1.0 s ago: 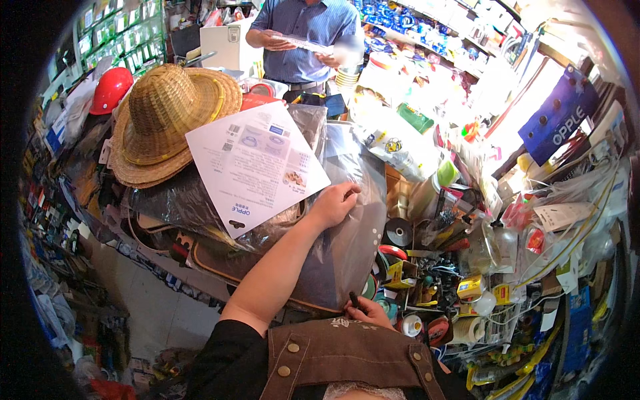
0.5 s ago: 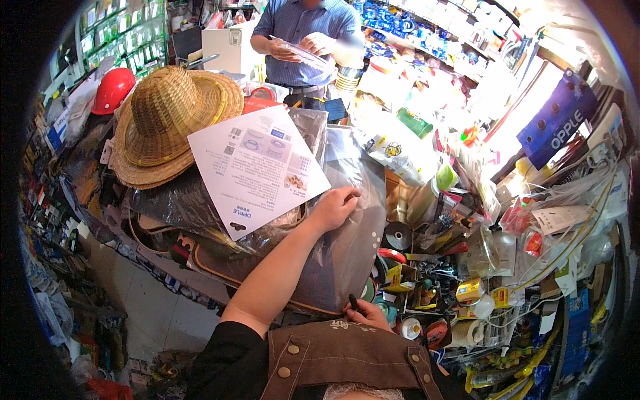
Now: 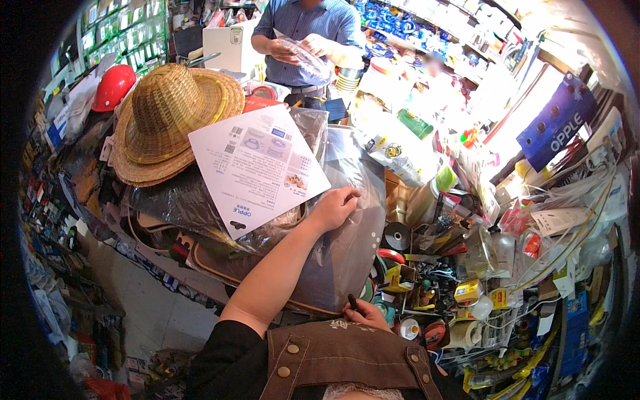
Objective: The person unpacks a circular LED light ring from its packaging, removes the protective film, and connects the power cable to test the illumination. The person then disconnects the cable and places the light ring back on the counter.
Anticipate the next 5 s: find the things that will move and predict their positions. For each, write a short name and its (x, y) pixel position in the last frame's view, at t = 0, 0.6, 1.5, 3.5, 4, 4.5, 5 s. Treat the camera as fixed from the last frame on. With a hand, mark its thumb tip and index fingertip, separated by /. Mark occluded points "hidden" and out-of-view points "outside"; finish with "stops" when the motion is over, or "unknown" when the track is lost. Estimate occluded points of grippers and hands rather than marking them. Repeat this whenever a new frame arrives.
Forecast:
white LED light ring in clear plastic pack: (302, 54) (302, 54) (302, 54) (258, 123) (256, 124) (255, 136) (259, 137)
left hand: (355, 200)/(357, 195) (356, 202)/(358, 196) (330, 90)/(335, 89) (247, 158)/(253, 157) (272, 195)/(281, 185) (267, 118)/(270, 115) (273, 111)/(271, 109)
right hand: (349, 311)/(345, 310) (351, 311)/(347, 310) (381, 348)/(380, 341) (361, 85)/(365, 76) (349, 80)/(349, 72) (299, 115)/(295, 110) (292, 111)/(290, 108)

